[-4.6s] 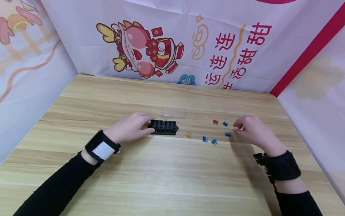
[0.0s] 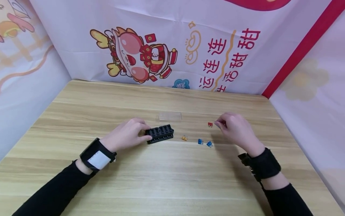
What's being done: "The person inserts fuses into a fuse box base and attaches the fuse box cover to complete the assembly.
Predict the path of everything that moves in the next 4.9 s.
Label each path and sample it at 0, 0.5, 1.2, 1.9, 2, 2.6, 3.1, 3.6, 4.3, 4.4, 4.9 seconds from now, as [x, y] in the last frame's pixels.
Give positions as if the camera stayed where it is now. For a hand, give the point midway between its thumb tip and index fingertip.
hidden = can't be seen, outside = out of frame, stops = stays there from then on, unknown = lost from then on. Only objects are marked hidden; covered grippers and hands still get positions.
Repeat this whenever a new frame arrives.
right hand: [214, 124] [205, 120] [183, 121] [174, 121] [174, 120] [173, 120] [170, 123] [171, 125] [169, 127] stops

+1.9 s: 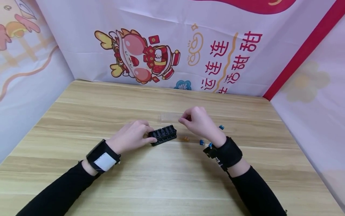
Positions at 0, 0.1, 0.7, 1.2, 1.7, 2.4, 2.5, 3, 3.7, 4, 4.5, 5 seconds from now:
right hand: [177, 121] [177, 120] [175, 120] [172, 123] [173, 125] [172, 127] stops

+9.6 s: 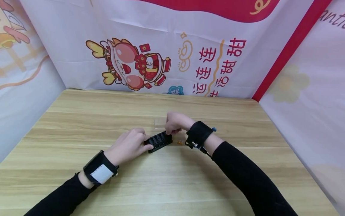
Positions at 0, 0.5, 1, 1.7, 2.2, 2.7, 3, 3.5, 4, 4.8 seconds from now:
right hand: [167, 132] [168, 132] [169, 132] [167, 134] [167, 134] [174, 129] [189, 122] [207, 121] [216, 124] [216, 125]

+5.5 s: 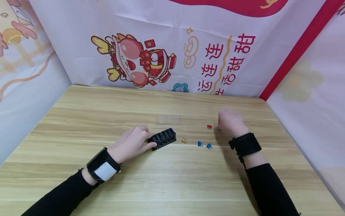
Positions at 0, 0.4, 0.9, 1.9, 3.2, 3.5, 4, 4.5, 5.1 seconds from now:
right hand: [218, 128] [218, 125] [220, 125] [223, 124] [221, 120] [221, 120] [220, 121] [218, 121] [206, 117]

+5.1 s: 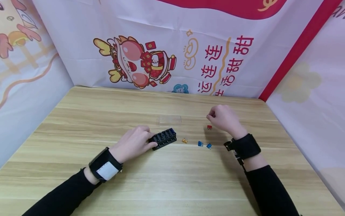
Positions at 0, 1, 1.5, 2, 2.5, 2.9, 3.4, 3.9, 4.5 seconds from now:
right hand: [206, 117] [193, 117] [183, 118] [173, 123] [170, 129] [169, 129] stops

